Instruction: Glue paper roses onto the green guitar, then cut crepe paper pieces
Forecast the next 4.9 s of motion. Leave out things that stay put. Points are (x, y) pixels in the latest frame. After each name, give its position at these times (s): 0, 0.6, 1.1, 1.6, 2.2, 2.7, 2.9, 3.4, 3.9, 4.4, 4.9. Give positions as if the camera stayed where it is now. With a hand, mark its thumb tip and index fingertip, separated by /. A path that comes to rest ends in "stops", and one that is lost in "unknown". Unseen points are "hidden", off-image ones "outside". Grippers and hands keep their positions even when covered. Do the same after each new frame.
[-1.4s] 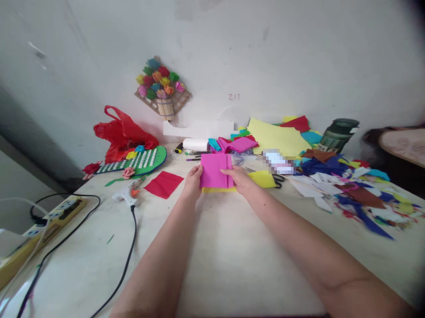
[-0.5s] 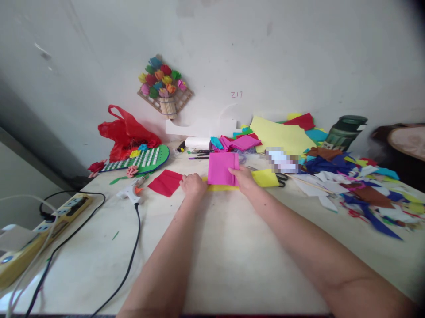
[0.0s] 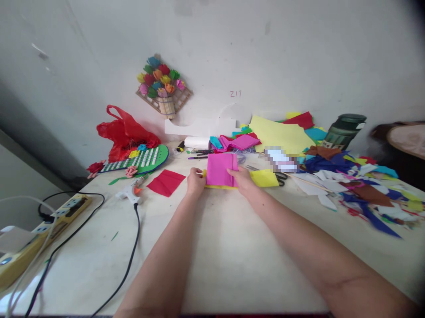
folded pink crepe paper square: (222, 170) (223, 169) (223, 165) (226, 177) (222, 180) (222, 180) (222, 180) (222, 179) (223, 176) stops
yellow crepe paper strip: (252, 178) (252, 179) (240, 182) (248, 182) (243, 183) (243, 183) (243, 183) (243, 183) (243, 180) stops
left hand: (204, 179)/(202, 171) (207, 179)/(204, 166) (207, 182)/(211, 175) (202, 171)/(209, 174) (204, 170)/(207, 170) (212, 176)/(202, 166) (213, 177)/(202, 165) (211, 176)/(201, 160) (217, 173)/(211, 170) (218, 171)/(212, 180) (217, 171)/(210, 180)
right hand: (226, 169)/(227, 167) (228, 169)/(229, 167) (229, 163)/(228, 162) (222, 169)/(222, 169) (217, 174)/(219, 173) (217, 174)/(221, 174) (217, 174)/(223, 173) (215, 170)/(215, 168) (213, 168)/(214, 166) (215, 166)/(215, 165) (213, 164)/(215, 163)

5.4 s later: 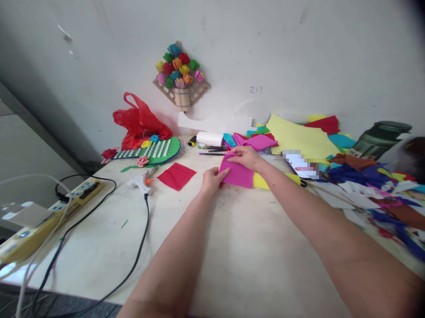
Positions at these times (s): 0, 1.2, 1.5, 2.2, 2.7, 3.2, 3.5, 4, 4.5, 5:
folded pink crepe paper square: (237, 172) (236, 172) (234, 174) (224, 173) (223, 173) (221, 171) (218, 169) (216, 167) (215, 166) (219, 164)
yellow crepe paper strip: (259, 180) (258, 180) (257, 182) (256, 174) (251, 173) (251, 172) (249, 170) (244, 166) (242, 165) (248, 164)
black-handled scissors: (302, 182) (302, 182) (302, 182) (302, 182) (302, 182) (295, 184) (295, 185) (301, 186) (293, 196) (293, 196)
left hand: (232, 169)/(224, 177) (231, 170)/(223, 176) (231, 172)/(229, 164) (221, 171)/(222, 169) (218, 171)/(217, 169) (216, 170)/(216, 168) (215, 168)/(213, 166) (211, 167)/(210, 165) (210, 166)/(209, 164) (213, 166)/(214, 162)
right hand: (227, 160)/(228, 157) (224, 161)/(224, 162) (222, 164)/(219, 163) (229, 182)/(227, 169) (272, 170)/(271, 171) (297, 185)/(293, 181) (297, 187)/(292, 180) (301, 194)/(296, 191) (246, 186)/(246, 184) (228, 165)/(224, 163)

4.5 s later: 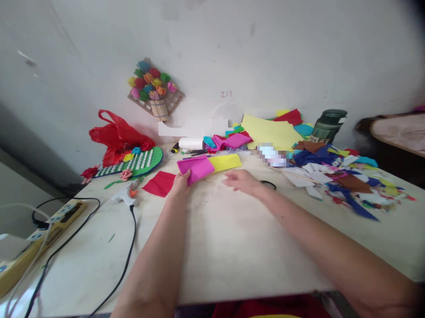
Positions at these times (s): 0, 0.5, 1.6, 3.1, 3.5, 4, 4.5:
folded pink crepe paper square: (196, 169) (199, 166) (204, 163) (202, 179) (202, 184) stops
yellow crepe paper strip: (220, 163) (225, 162) (229, 149) (220, 154) (213, 152) (213, 154) (215, 156)
left hand: (192, 169)/(190, 167) (194, 168)/(194, 165) (201, 166)/(201, 163) unknown
right hand: (224, 181)/(225, 181) (205, 165)/(202, 164) (216, 157)/(217, 151) (206, 169)/(207, 164) (204, 174)/(202, 167) (203, 174)/(203, 169) (209, 169)/(207, 169)

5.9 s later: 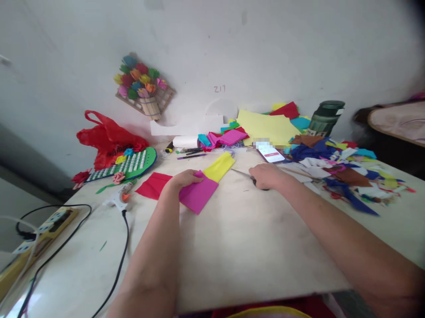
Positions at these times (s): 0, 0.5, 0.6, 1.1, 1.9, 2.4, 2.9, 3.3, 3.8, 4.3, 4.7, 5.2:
folded pink crepe paper square: (199, 192) (193, 189) (193, 186) (194, 186) (200, 183) stops
yellow crepe paper strip: (217, 169) (209, 158) (206, 155) (209, 152) (214, 146) (214, 145) (213, 144) (213, 144) (212, 143) (212, 143) (215, 144) (217, 144)
black-handled scissors: (252, 178) (250, 177) (246, 177) (226, 171) (223, 169) stops
left hand: (207, 181)/(205, 179) (198, 174)/(199, 174) (197, 173)/(197, 172) (198, 171)/(199, 171) (202, 168)/(202, 169) (201, 167)/(201, 168) (200, 167)/(201, 167) (200, 167)/(200, 166) (199, 167)/(200, 166) (198, 167)/(199, 167) (201, 168)/(202, 168) (201, 168)/(203, 168)
right hand: (261, 182)/(253, 179) (254, 182)/(249, 180) (249, 182)/(244, 180) (229, 175)/(233, 180) (223, 173)/(231, 178) (223, 173)/(230, 177) (223, 174)/(226, 178) (224, 174)/(223, 176) (223, 175)/(221, 177) (223, 176)/(221, 177) (222, 175)/(222, 179) (222, 176)/(218, 177)

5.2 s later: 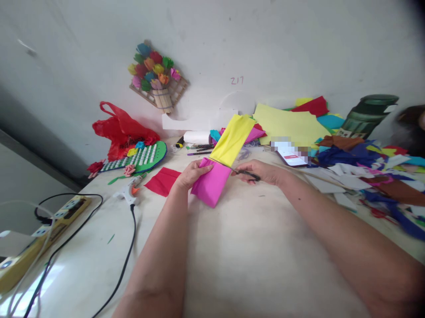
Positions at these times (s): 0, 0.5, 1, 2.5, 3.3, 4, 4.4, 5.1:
folded pink crepe paper square: (212, 182) (211, 182) (213, 185) (213, 187) (213, 189) (206, 177) stops
yellow crepe paper strip: (232, 141) (229, 144) (232, 151) (224, 160) (225, 161) (225, 166) stops
left hand: (213, 167)/(215, 167) (212, 167)/(214, 167) (217, 170)/(219, 169) (216, 172)/(219, 170) (217, 175)/(221, 172) (204, 163)/(204, 164) stops

